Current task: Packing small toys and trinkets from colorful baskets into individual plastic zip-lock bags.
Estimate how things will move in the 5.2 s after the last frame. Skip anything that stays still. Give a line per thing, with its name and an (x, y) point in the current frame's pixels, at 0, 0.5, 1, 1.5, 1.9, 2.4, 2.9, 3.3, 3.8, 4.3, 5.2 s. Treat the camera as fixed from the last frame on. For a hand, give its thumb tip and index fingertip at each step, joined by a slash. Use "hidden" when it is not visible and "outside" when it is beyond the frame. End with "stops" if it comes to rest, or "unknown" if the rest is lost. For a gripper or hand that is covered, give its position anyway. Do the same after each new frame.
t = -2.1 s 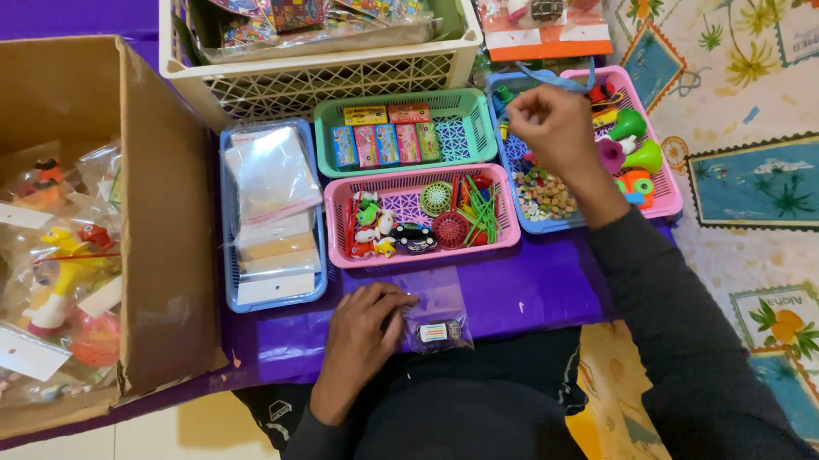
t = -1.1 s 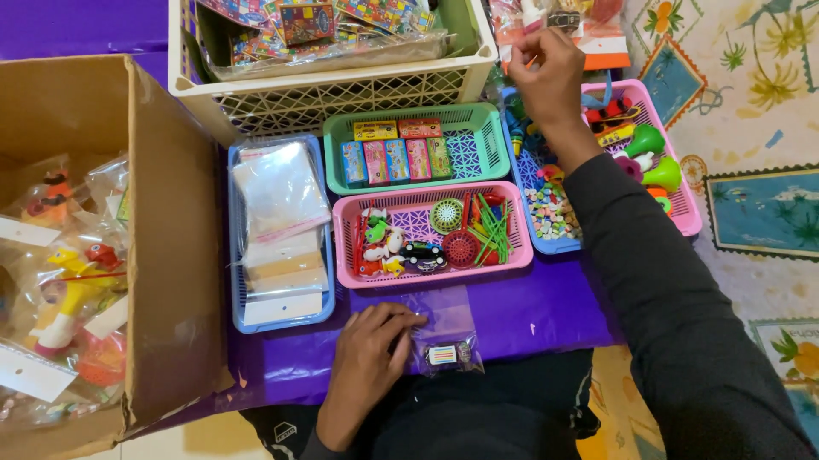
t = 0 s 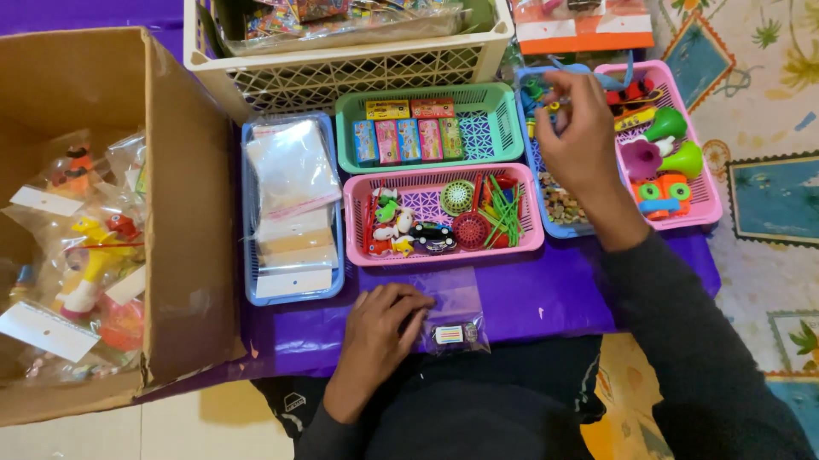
left hand: (425, 311)/(431, 300) (435, 321)/(433, 316) (427, 307)/(416, 277) (432, 309)/(420, 288) (425, 301)/(423, 294) (413, 304)/(421, 304) (412, 309)/(422, 310) (410, 310)/(421, 311) (411, 315)/(416, 317) (416, 319)/(415, 318) (407, 341)/(422, 315)
right hand: (544, 106)/(546, 79) (456, 314)/(452, 306) (465, 299)/(463, 268) (465, 304)/(469, 281) (464, 296)/(455, 276) (471, 292)/(460, 290) (476, 300)/(465, 298) (478, 302)/(464, 300) (477, 308)/(466, 305) (473, 307)/(469, 307) (501, 310)/(466, 302)

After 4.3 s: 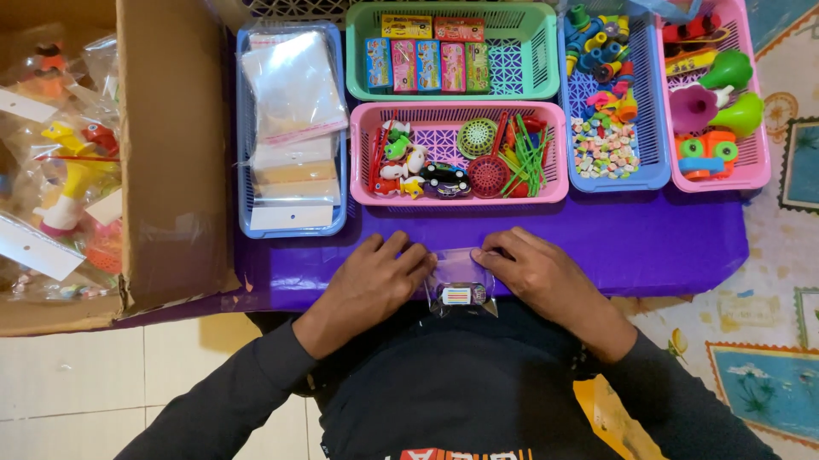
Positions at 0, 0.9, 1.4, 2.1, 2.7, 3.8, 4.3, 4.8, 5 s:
left hand: (423, 269)/(422, 269) (413, 292)/(431, 266) (413, 295)/(440, 266) (402, 293)/(429, 268) (402, 294)/(431, 269) (397, 292)/(434, 263) (393, 293)/(433, 262) (426, 275)/(432, 251) (447, 281)/(438, 251)
right hand: (486, 261)/(481, 261) (514, 268)/(478, 256) (503, 270)/(459, 263) (528, 258)/(487, 265) (517, 259)/(481, 267) (532, 270)/(488, 262) (524, 271)/(475, 264) (462, 265)/(467, 255) (456, 265)/(459, 252)

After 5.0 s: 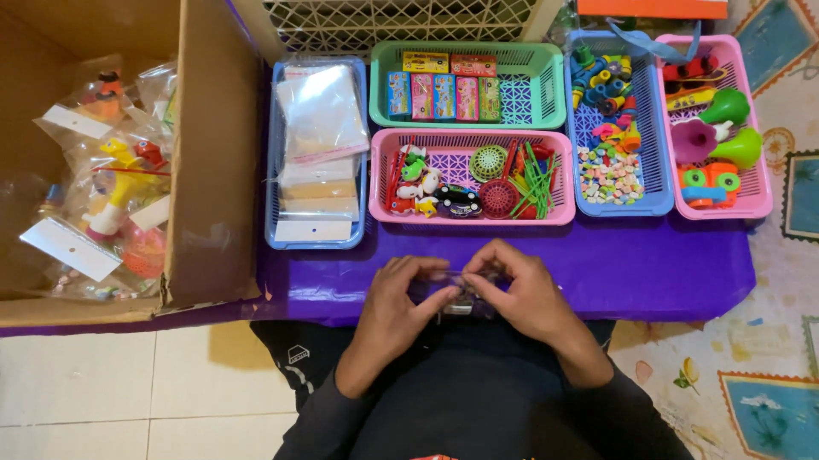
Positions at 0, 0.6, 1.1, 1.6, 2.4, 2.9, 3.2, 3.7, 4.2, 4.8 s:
small clear bag with black toy car: (461, 298) (428, 305) (353, 318) (116, 223) hidden hidden hidden hidden hidden hidden
empty clear bag with white header card: (316, 202) (316, 202) (316, 202) (316, 202) (316, 202) (309, 203) (302, 180) (305, 182) (308, 189) (311, 193)
left hand: (457, 295)/(449, 266) (397, 284)/(404, 286) (152, 314)/(83, 299) (101, 304)/(109, 317) (85, 309)/(106, 310) (84, 314)/(93, 291) (278, 277)/(274, 265) (282, 198)/(225, 164) (287, 193)/(282, 194) (284, 198)/(274, 185)
right hand: (466, 281)/(469, 268) (437, 285)/(436, 276) (339, 301)/(337, 295) (210, 176)/(200, 160) (324, 240)/(319, 228) (319, 236)/(324, 236) (318, 188)/(318, 188) (315, 189)/(316, 186) (307, 199)/(303, 190) (316, 202)/(312, 197)

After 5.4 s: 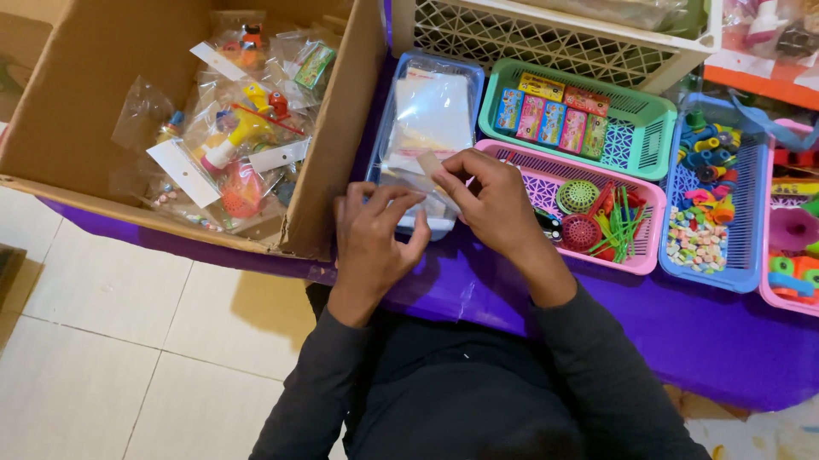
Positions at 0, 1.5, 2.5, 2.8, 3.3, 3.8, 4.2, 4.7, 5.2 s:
empty clear bag with white header card: (429, 176) (524, 313) (496, 266) (491, 268) (507, 269) (505, 269) (495, 270) (484, 272) (487, 267)
left hand: (423, 213)/(424, 201) (525, 332)/(524, 253) (498, 259)/(479, 225) (497, 263)/(475, 249) (496, 263)/(483, 258) (483, 259)/(485, 249) (476, 251)/(471, 238) (482, 254)/(474, 245) (476, 252)/(468, 239)
right hand: (437, 172)/(437, 177) (571, 303)/(559, 304) (544, 306)/(541, 292) (549, 300)/(556, 304) (550, 305)/(557, 314) (550, 305)/(564, 292) (559, 295)/(558, 286) (550, 307)/(551, 296) (552, 303)/(553, 294)

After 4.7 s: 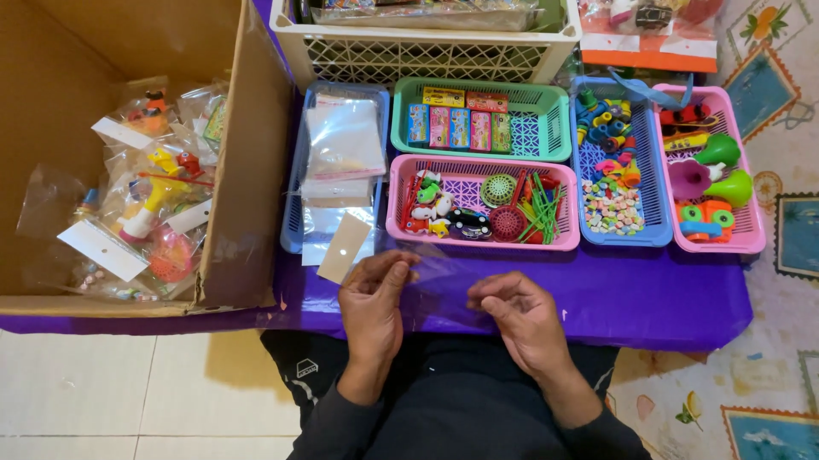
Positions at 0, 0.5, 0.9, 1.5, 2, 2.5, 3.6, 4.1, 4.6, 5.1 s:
empty clear bag with white header card: (416, 279) (420, 273) (417, 282) (424, 282) (409, 279) (408, 276) (407, 279) (396, 286) (401, 274) (402, 277)
left hand: (407, 262)/(399, 255) (402, 261)/(394, 250) (421, 268)/(401, 254) (421, 275)/(410, 232) (401, 269)/(389, 222) (394, 267)/(381, 223) (397, 263)/(380, 219) (424, 277)/(377, 220) (443, 280)/(425, 240) (449, 283)/(442, 258)
right hand: (485, 297)/(485, 287) (488, 293)/(488, 284) (474, 299)/(497, 269) (486, 282)/(527, 286) (465, 318)/(453, 277) (460, 315)/(442, 304) (448, 323)/(427, 297) (442, 336)/(431, 297) (447, 329)/(426, 296) (449, 330)/(430, 300)

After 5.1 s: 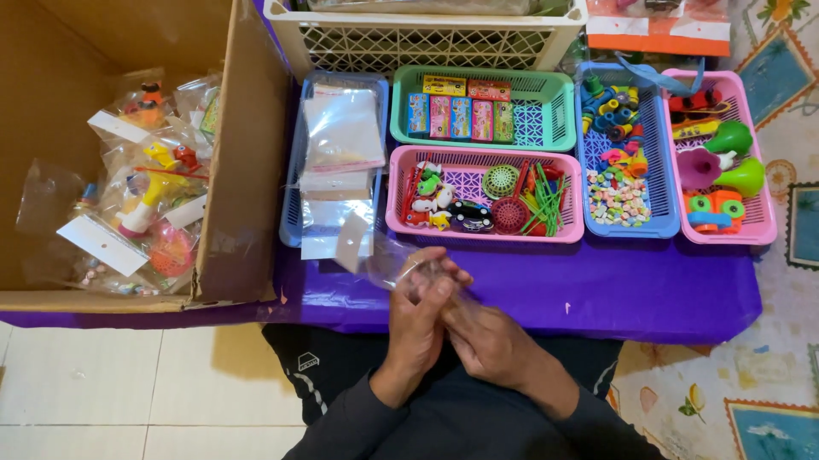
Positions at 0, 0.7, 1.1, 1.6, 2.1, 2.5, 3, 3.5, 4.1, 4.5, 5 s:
empty clear bag with white header card: (402, 272) (391, 273) (409, 272) (396, 265) (394, 266) (392, 280) (445, 273) (443, 273) (451, 270) stops
red round plastic spinning top: (508, 213) (508, 213) (508, 213) (508, 213) (508, 213) (508, 213) (508, 213) (508, 213) (508, 213) (509, 216) (569, 246)
left hand: (450, 279)/(443, 254) (416, 273)/(417, 241) (458, 299)/(467, 269) (423, 275)/(419, 221) (426, 275)/(427, 249) (404, 276)/(394, 229) (432, 316)/(376, 262) (462, 311)/(456, 276) (471, 295)/(469, 262) (468, 294)/(466, 262) (477, 299)/(473, 262)
right hand: (450, 326)/(431, 296) (444, 344)/(407, 314) (453, 329)/(417, 306) (449, 330)/(413, 306) (446, 332)/(424, 303) (476, 323)/(463, 315) (512, 299)/(495, 293) (532, 292)/(503, 293) (519, 230)/(499, 207) (517, 230)/(497, 207) (566, 266)/(572, 224)

